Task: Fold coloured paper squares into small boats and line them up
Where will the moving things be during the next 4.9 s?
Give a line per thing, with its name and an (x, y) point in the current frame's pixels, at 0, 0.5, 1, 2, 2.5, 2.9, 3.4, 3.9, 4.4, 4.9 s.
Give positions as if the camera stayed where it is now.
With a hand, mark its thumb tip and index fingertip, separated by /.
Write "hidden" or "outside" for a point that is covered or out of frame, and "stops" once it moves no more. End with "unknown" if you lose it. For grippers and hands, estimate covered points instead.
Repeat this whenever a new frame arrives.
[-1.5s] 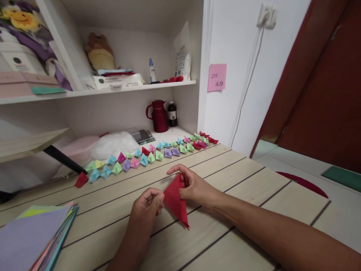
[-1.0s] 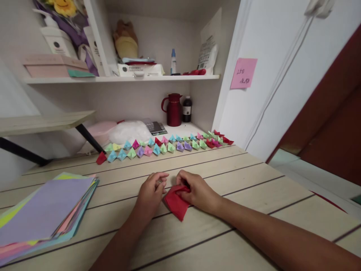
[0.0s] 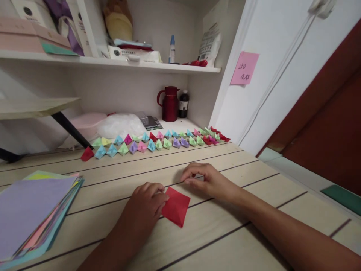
red folded paper: (175, 205) (181, 212) (182, 213) (177, 212) (177, 213) (178, 215) stops
left hand: (162, 201)/(169, 202) (167, 232)/(183, 233) (177, 229)/(183, 205) (164, 208)/(169, 194) (161, 221)/(167, 216) (160, 224)/(163, 224) (164, 218)/(159, 223) (161, 210)/(156, 220) (163, 212)/(171, 209) (167, 215)/(173, 220)
right hand: (186, 183)/(182, 186) (183, 199)/(179, 202) (186, 200)/(178, 203) (184, 207)/(181, 204) (188, 215)/(178, 203) (184, 214)/(183, 207) (179, 207)/(184, 206) (178, 205)/(175, 194) (178, 203)/(176, 203) (174, 209)/(169, 196)

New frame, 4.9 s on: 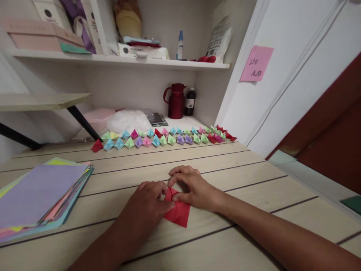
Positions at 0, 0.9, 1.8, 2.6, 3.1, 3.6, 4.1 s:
red folded paper: (177, 208) (179, 207) (175, 193) (173, 186) (175, 189) (172, 184) (172, 178)
left hand: (166, 204)/(173, 210) (167, 207)/(168, 183) (167, 187)/(164, 192) (167, 184)/(165, 189) (167, 185)/(162, 174) (164, 180)/(163, 186) (169, 183)/(161, 183)
right hand: (173, 200)/(170, 188) (174, 197)/(174, 193) (172, 186)/(173, 161) (171, 193)/(170, 183) (173, 194)/(169, 188) (173, 188)/(172, 170) (177, 183)/(175, 171)

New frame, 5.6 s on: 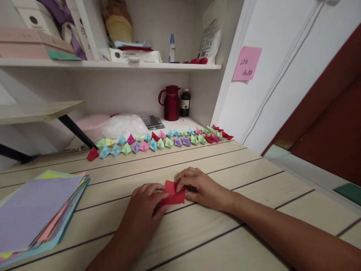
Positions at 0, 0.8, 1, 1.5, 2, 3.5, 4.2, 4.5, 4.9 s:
red folded paper: (173, 193) (171, 189) (170, 189) (175, 188) (172, 189) (168, 191) (164, 190) (167, 187) (168, 185)
left hand: (164, 205)/(171, 195) (163, 194)/(163, 200) (162, 195)/(162, 193) (163, 195)/(174, 188) (164, 198)/(175, 188) (163, 192)/(171, 186) (163, 196)/(167, 182) (159, 192)/(168, 182) (160, 187)/(169, 182)
right hand: (185, 195)/(178, 193) (176, 183)/(181, 185) (176, 185)/(181, 184) (184, 178)/(181, 177) (180, 190)/(175, 189) (174, 192)/(169, 190) (172, 187)/(164, 185) (170, 194)/(165, 185) (170, 189)/(164, 183)

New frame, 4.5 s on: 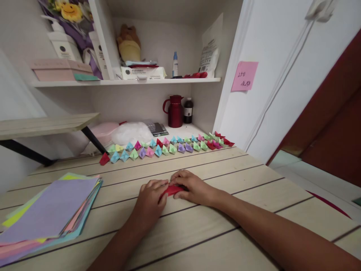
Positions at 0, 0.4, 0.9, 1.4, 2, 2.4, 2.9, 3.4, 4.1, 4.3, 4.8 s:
red folded paper: (171, 190) (172, 188) (168, 191) (168, 176) (166, 182) (169, 190) (170, 190) (168, 182) (168, 193) (167, 196) (166, 197)
left hand: (164, 194)/(172, 185) (165, 190)/(173, 186) (166, 189)/(173, 189) (146, 176)/(155, 172) (163, 185)/(165, 184) (162, 186)/(162, 190) (163, 189)/(160, 195) (166, 184)/(166, 191) (160, 193)/(163, 191) (159, 196)/(163, 193) (157, 202)/(162, 199)
right hand: (174, 196)/(169, 188) (174, 192)/(168, 186) (170, 190)/(170, 189) (171, 175)/(173, 180) (169, 183)/(171, 186) (164, 190)/(169, 186) (167, 188)/(170, 186) (170, 185)/(173, 184) (172, 189)/(171, 188) (173, 192)/(169, 189) (174, 195)/(167, 194)

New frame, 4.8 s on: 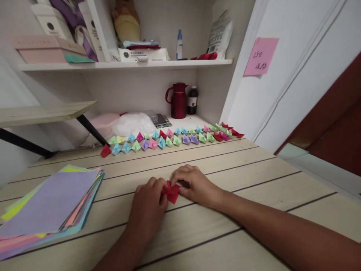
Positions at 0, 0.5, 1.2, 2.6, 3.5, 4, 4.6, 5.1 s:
left hand: (161, 197)/(167, 193) (165, 190)/(165, 194) (167, 195)/(166, 195) (165, 195)/(165, 195) (165, 195)/(169, 183) (165, 195)/(170, 189) (163, 193)/(167, 191) (162, 189)/(164, 193)
right hand: (179, 190)/(173, 188) (175, 191)/(174, 193) (174, 193)/(168, 190) (174, 190)/(167, 188) (177, 193)/(169, 190) (177, 198)/(170, 190) (176, 192)/(169, 186) (173, 186)/(173, 187)

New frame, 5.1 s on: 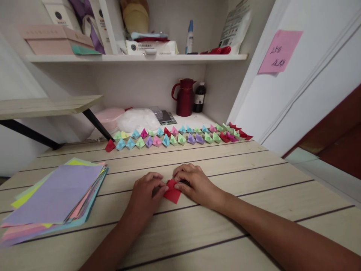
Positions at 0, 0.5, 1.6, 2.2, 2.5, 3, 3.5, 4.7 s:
left hand: (165, 187)/(167, 192) (164, 186)/(162, 193) (163, 188)/(167, 186) (160, 195)/(167, 187) (159, 197)/(162, 181) (163, 189)/(167, 181) (165, 191)/(169, 174) (168, 184)/(167, 188)
right hand: (176, 185)/(176, 186) (175, 182)/(177, 184) (178, 180)/(177, 178) (173, 203)/(167, 197) (173, 219)/(167, 196) (175, 196)/(173, 198) (175, 187)/(177, 182) (177, 182)/(177, 186)

